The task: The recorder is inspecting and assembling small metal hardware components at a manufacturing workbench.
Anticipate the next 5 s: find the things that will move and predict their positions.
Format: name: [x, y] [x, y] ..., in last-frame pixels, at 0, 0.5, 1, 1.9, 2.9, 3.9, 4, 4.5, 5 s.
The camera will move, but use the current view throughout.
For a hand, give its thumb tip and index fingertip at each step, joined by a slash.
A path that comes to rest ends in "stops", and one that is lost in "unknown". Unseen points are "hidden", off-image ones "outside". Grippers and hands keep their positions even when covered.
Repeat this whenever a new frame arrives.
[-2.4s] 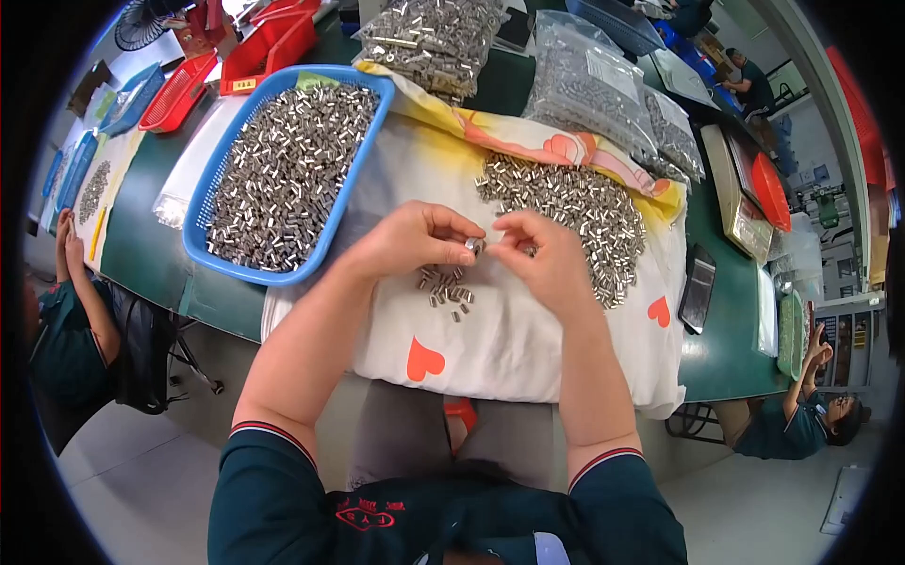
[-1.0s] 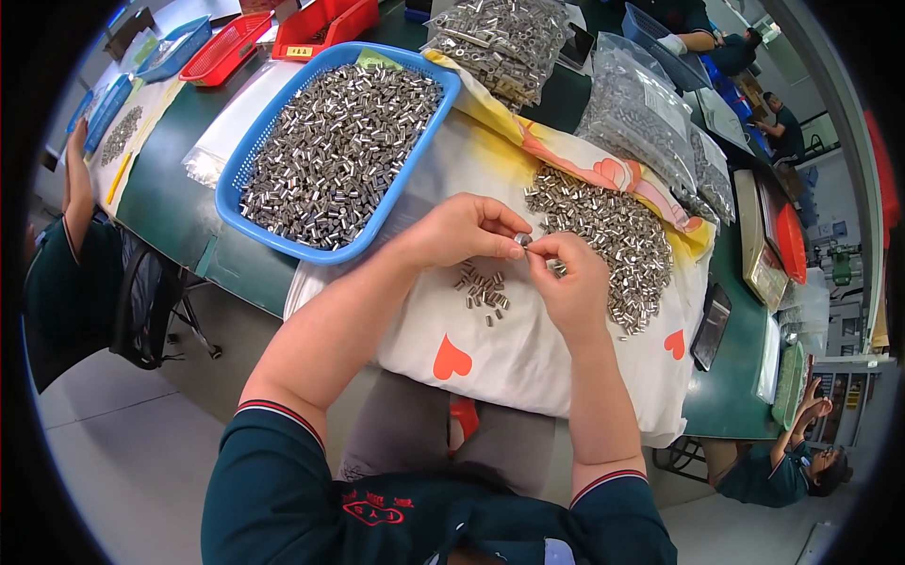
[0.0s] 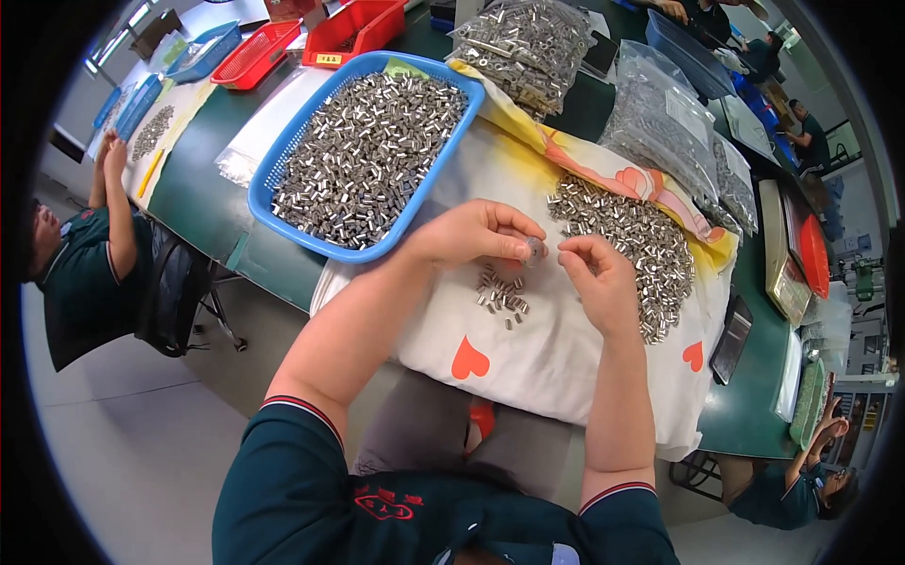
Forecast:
round metal ring gauge: [534, 249] [510, 217] [534, 222] [530, 243] [485, 240] stops
handful of small metal sleeves: [502, 295] [502, 295] [502, 295] [502, 295] [490, 309] [506, 309] [503, 315] [507, 330] [503, 360]
left hand: [527, 254]/[540, 240] [487, 199]/[509, 201] [519, 226]/[518, 208] [542, 246]/[526, 227] [445, 338]/[451, 322] [478, 369]/[490, 377] [477, 371]/[490, 381] [483, 372]/[503, 383] [504, 364]/[532, 381]
right hand: [563, 258]/[562, 252] [548, 255]/[547, 245] [533, 244]/[545, 240] [547, 283]/[553, 283] [504, 303]/[503, 284] [501, 294]/[515, 282] [498, 300]/[510, 291] [502, 311]/[509, 306] [504, 333]/[509, 325]

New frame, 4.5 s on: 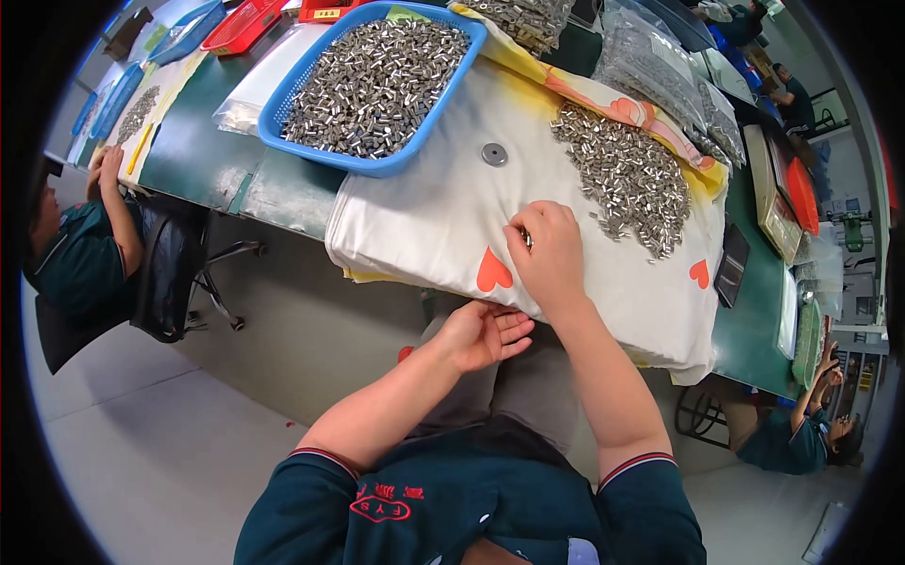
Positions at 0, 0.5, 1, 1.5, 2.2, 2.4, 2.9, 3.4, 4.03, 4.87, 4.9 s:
handful of small metal sleeves: [525, 237] [523, 269] [522, 299] [520, 327] [380, 72] hidden hidden hidden hidden hidden hidden
white cloth with red hearts: [537, 195] [537, 195] [537, 195] [537, 195] [537, 195] [537, 195] [537, 195] [537, 195] [537, 195] [553, 225] [556, 226]
left hand: [495, 298]/[517, 308] [517, 287]/[546, 302] [507, 284]/[535, 289] [519, 293]/[543, 298] [373, 25]/[410, 36] [363, 11]/[368, 18] [390, 51]/[389, 50] [250, 2]/outside [676, 510]/[735, 348] [356, 258]/[374, 251] [367, 263]/[380, 260]
right hand: [514, 227]/[520, 222] [518, 248]/[522, 240] [506, 322]/[508, 309] [536, 329]/[535, 312] [580, 368]/[575, 358] [604, 367]/[602, 355] [603, 354]/[600, 344] [615, 345]/[610, 329] [832, 404]/[862, 293] [467, 362]/[455, 327] [470, 356]/[458, 322]

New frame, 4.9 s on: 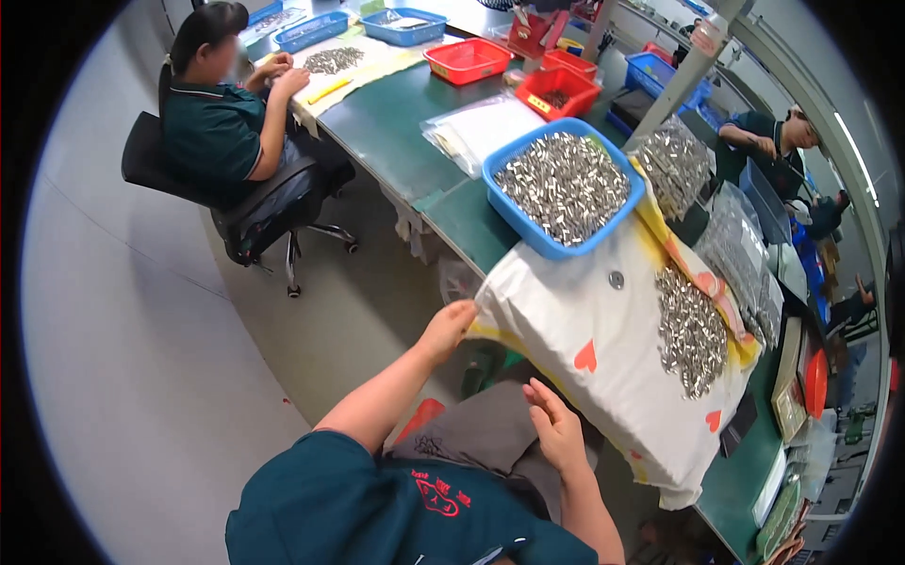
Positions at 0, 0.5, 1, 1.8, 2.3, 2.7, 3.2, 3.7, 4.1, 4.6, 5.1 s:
left hand: [475, 306]/[484, 310] [492, 306]/[505, 303] [478, 311]/[498, 297] [476, 332]/[476, 326] [467, 299]/[526, 296] [452, 311]/[476, 312] [492, 290]/[515, 277] [482, 275]/[521, 277] [483, 270]/[517, 272] [473, 271]/[530, 270] [472, 270]/[544, 284]
right hand: [531, 411]/[533, 382] [522, 340]/[511, 302] [477, 373]/[473, 331] [492, 333]/[487, 314] [507, 325]/[524, 284] [553, 294]/[536, 284] [504, 324]/[506, 285] [490, 351]/[502, 295] [543, 284]/[514, 270] [492, 320]/[494, 282] [524, 284]/[519, 282]

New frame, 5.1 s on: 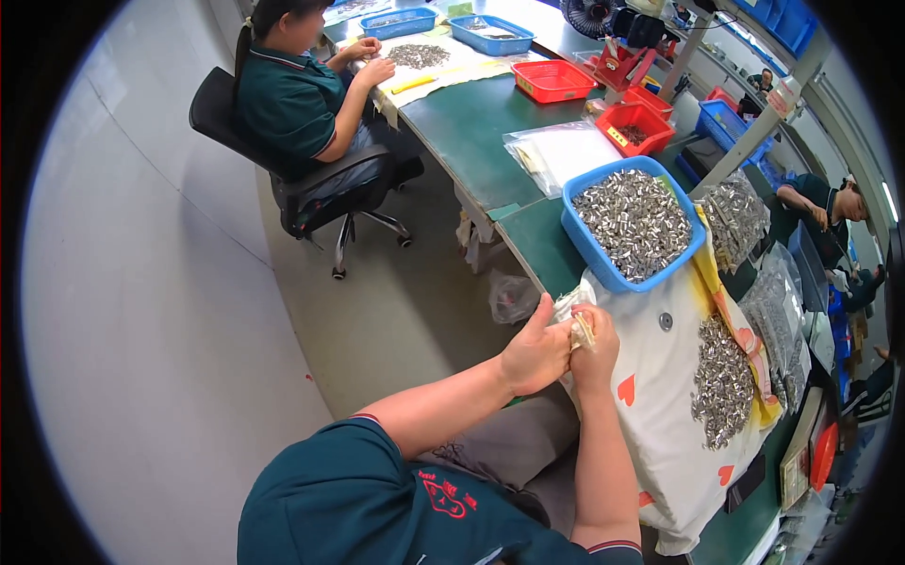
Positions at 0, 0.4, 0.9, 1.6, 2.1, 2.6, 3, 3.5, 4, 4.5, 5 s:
round metal ring gauge: [666, 322] [666, 322] [666, 322] [666, 322] [660, 324] [654, 324] [691, 340] [698, 355] [703, 345] [694, 354] [688, 357]
left hand: [544, 293]/[604, 318] [526, 298]/[567, 305] [519, 290]/[586, 314] [499, 352]/[511, 328] [655, 326]/[663, 322] [649, 326]/[654, 326] [689, 334]/[695, 328] [693, 353]/[701, 344] [697, 344]/[703, 338] [691, 353]/[699, 348] [687, 356]/[694, 349]
right hand: [585, 315]/[579, 312] [541, 342]/[548, 313] [563, 326]/[559, 307] [515, 470]/[519, 450] [673, 416]/[677, 410] [695, 409]/[697, 405] [689, 382]/[687, 378] [694, 376]/[690, 376] [710, 354]/[710, 346] [697, 364]/[698, 359] [695, 365]/[698, 359]

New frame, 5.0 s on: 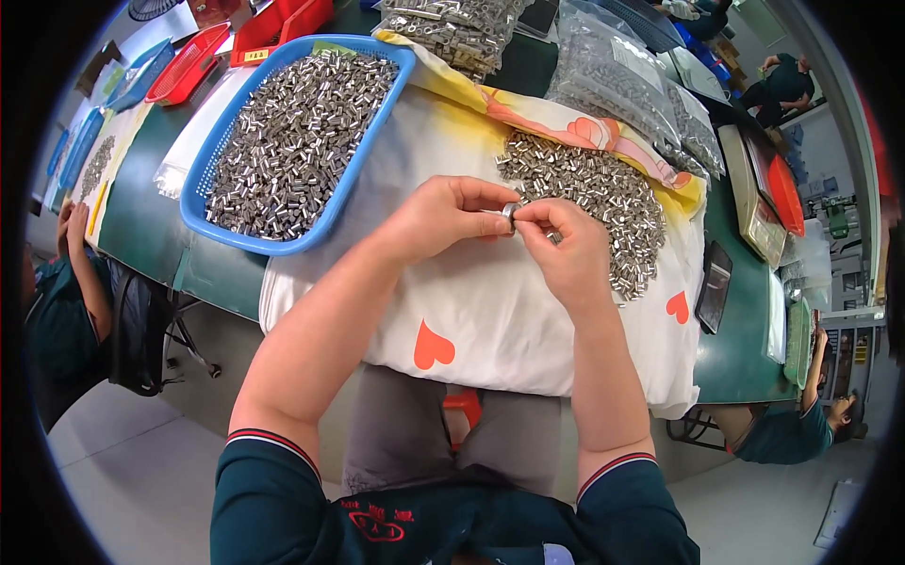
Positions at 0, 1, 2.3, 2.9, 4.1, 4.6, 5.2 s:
round metal ring gauge: [509, 219] [512, 212] [507, 242] [508, 216] [512, 232] [508, 215] [501, 220]
small metal sleeve: [516, 219] [529, 221] hidden [479, 268] stops
small metal sleeve: hidden hidden [533, 225] [516, 218] [459, 287] stops
small metal sleeve: hidden hidden hidden hidden [535, 222] [517, 218] [510, 223]
left hand: [504, 221]/[513, 200] [505, 218]/[515, 196] [499, 252]/[512, 227] [500, 224]/[509, 203] [505, 241]/[512, 221] [503, 223]/[510, 203] [499, 227]/[503, 207]
right hand: [526, 224]/[525, 212] [544, 233]/[544, 229] [544, 223]/[543, 218] [522, 227]/[524, 220] [541, 224]/[542, 223] [526, 221]/[524, 214] [521, 229]/[520, 218]

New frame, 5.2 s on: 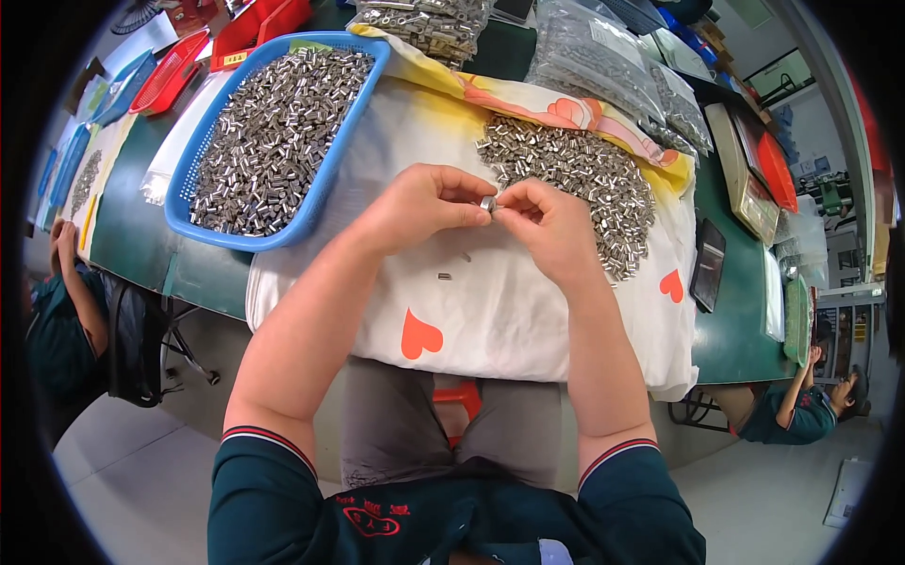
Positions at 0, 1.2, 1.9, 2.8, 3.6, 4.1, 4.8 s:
small metal sleeve: [495, 208] [498, 204] [465, 244] stops
right hand: [507, 215]/[506, 204] [509, 213]/[511, 206] [524, 199]/[523, 196] [503, 215]/[504, 204] [510, 205]/[509, 202] [508, 210]/[510, 202] [513, 192]/[512, 183]

